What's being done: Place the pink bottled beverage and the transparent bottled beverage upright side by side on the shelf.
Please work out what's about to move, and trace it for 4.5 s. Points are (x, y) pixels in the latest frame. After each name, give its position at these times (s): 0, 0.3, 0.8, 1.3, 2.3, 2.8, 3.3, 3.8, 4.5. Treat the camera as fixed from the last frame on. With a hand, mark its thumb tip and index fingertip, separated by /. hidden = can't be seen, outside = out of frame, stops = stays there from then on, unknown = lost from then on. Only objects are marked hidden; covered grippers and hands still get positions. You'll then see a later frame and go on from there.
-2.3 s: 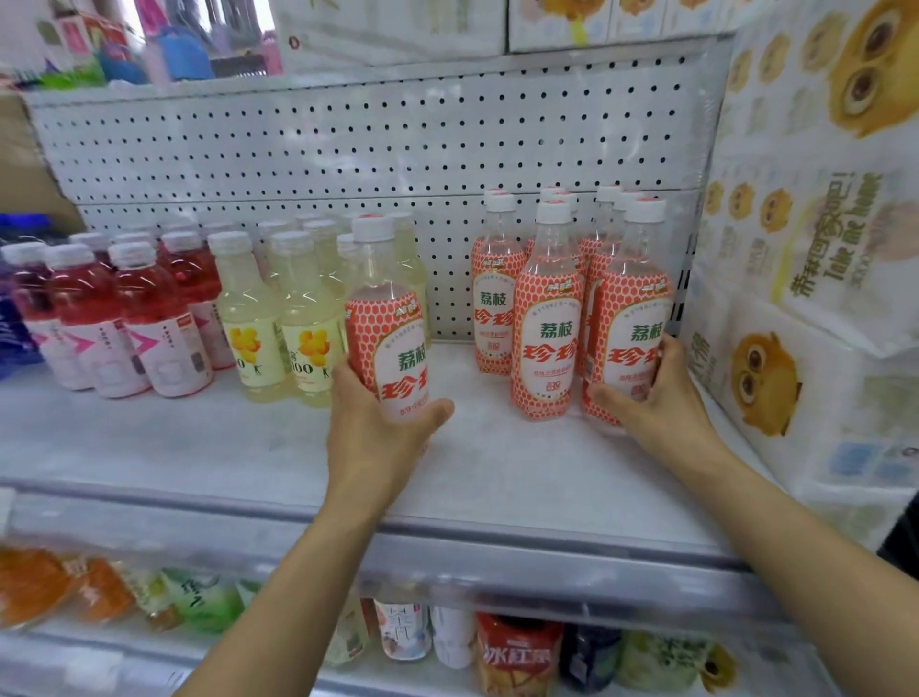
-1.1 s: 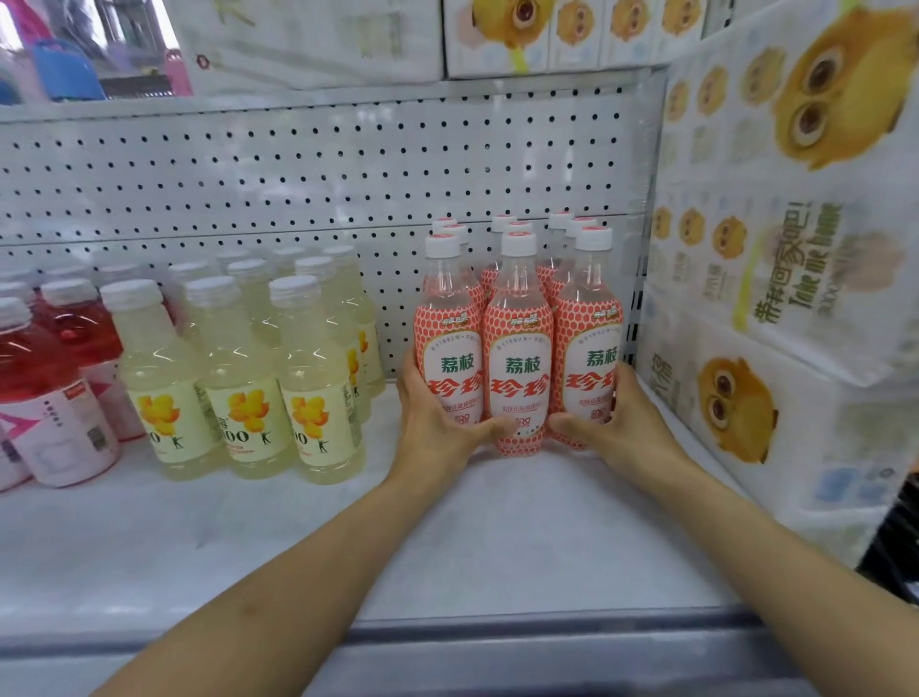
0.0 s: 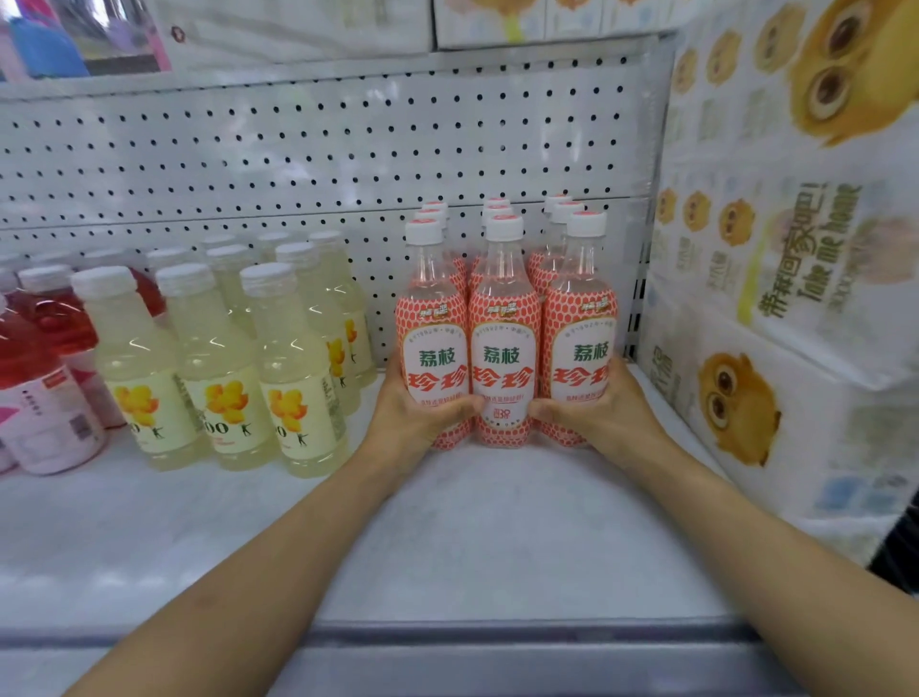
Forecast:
pale yellow C100 bottle: (141, 374) (141, 374) (141, 374) (186, 364) (206, 361) (203, 361) (199, 360) (203, 360) (155, 362)
pale yellow C100 bottle: (218, 374) (218, 374) (218, 374) (243, 371) (264, 359) (263, 358) (249, 361) (281, 358) (242, 361)
pale yellow C100 bottle: (296, 377) (296, 377) (296, 377) (290, 362) (291, 357) (235, 369) (235, 369) (294, 357) (294, 361)
left hand: (485, 411)/(445, 353) (470, 418)/(401, 349) (156, 422)/(56, 336) (199, 418)/(229, 373) (234, 425)/(226, 358) (234, 427)/(220, 363) (229, 425)/(218, 359) (233, 427)/(227, 368) outside
right hand: (526, 412)/(548, 351) (543, 366)/(635, 291) (227, 446)/(318, 320) (237, 421)/(268, 357) (270, 410)/(290, 359) (200, 307)/(268, 221) (168, 287)/(204, 235) (255, 416)/(320, 350) outside/(42, 319)

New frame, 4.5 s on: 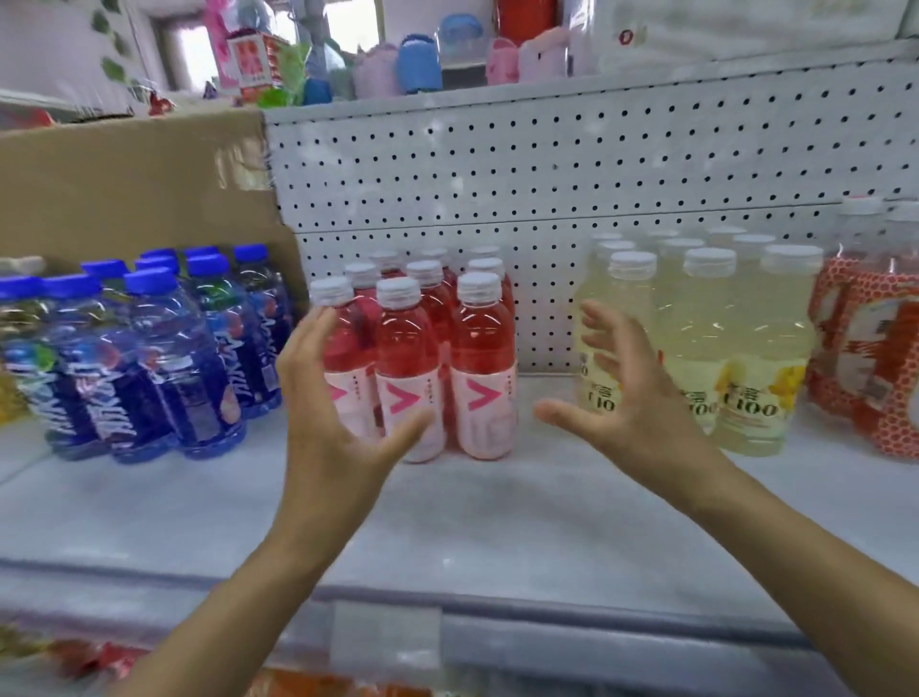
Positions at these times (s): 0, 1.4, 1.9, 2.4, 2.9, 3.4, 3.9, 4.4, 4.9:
red vitamin water bottle: (346, 359) (364, 355) (358, 354) (361, 362) stops
red vitamin water bottle: (408, 369) (425, 360) (416, 358) stops
red vitamin water bottle: (484, 366) (489, 357) (483, 356) (480, 340) (480, 340) hidden hidden hidden hidden
blue Mizone bottle with lime label: (50, 371) (50, 371) (50, 371) (50, 371) (50, 371) (100, 357) (79, 352) (110, 357) (110, 358)
blue Mizone bottle with peach label: (109, 371) (109, 371) (109, 371) (109, 371) (109, 371) (109, 371) (133, 357) (157, 359) (162, 359)
blue Mizone bottle with peach label: (184, 365) (184, 365) (184, 365) (184, 365) (184, 365) (214, 358) (212, 358) (216, 358) (220, 358)
left hand: (438, 415)/(337, 315) (408, 422)/(367, 360) (395, 417)/(344, 338) (264, 441)/(233, 357) (41, 415)/(26, 337) (121, 407)/(125, 359) (128, 401)/(57, 322) (142, 408)/(118, 356) (131, 403)/(126, 359)
right hand: (530, 410)/(580, 303) (441, 420)/(489, 354) (453, 405)/(492, 337) (366, 383)/(395, 300) (124, 414)/(244, 326) (176, 404)/(221, 354) (165, 413)/(223, 345) (174, 411)/(219, 352) (175, 404)/(226, 354)

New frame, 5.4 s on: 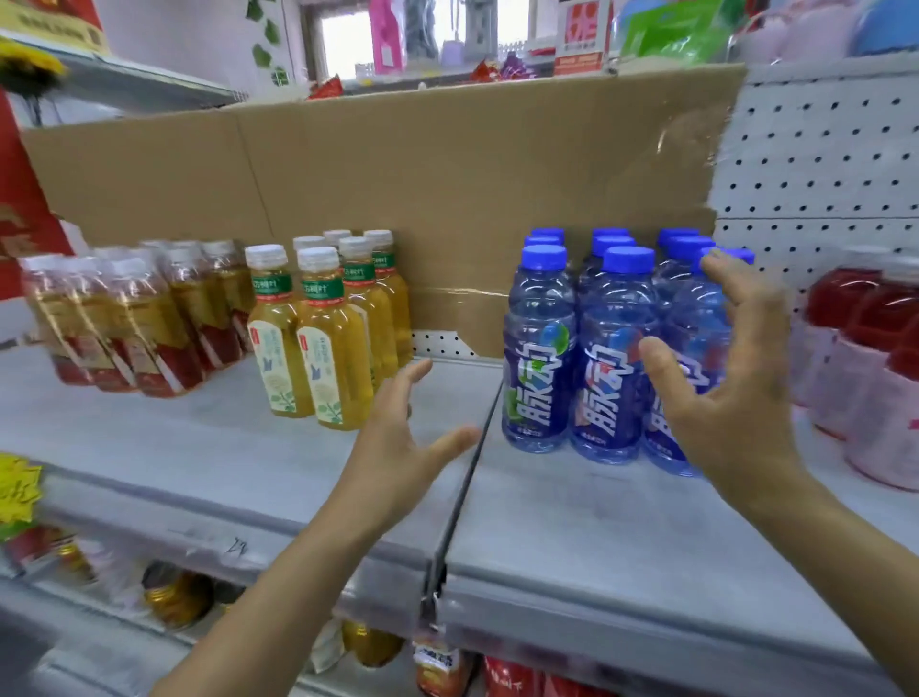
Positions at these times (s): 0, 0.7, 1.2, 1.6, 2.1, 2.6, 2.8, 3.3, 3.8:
green-collared jasmine tea bottle: (280, 335) (304, 342) (316, 329) (298, 328) stops
green-collared jasmine tea bottle: (333, 342) (342, 344) (354, 330) (341, 329) stops
gold and red energy drink bottle: (60, 322) (60, 322) (60, 322) (60, 322) (60, 322) (94, 320) (94, 318) (95, 315) (110, 318)
gold and red energy drink bottle: (103, 326) (103, 326) (103, 326) (103, 326) (103, 326) (103, 326) (103, 322) (108, 316) (123, 319)
gold and red energy drink bottle: (155, 329) (155, 329) (155, 329) (155, 329) (155, 329) (167, 329) (167, 324) (175, 323) (188, 325)
left hand: (480, 426)/(431, 349) (293, 399)/(303, 329) (309, 378)/(313, 329) (292, 373)/(279, 312) (87, 349)/(37, 275) (87, 349)/(124, 311) (93, 342)/(121, 305) (107, 358)/(103, 297) (115, 360)/(122, 311)
right hand: (652, 340)/(703, 265) (315, 387)/(343, 325) (322, 370)/(356, 330) (306, 355)/(377, 301) (126, 347)/(174, 269) (121, 353)/(176, 305) (114, 340)/(176, 303) (122, 360)/(185, 303) (138, 367)/(189, 322)

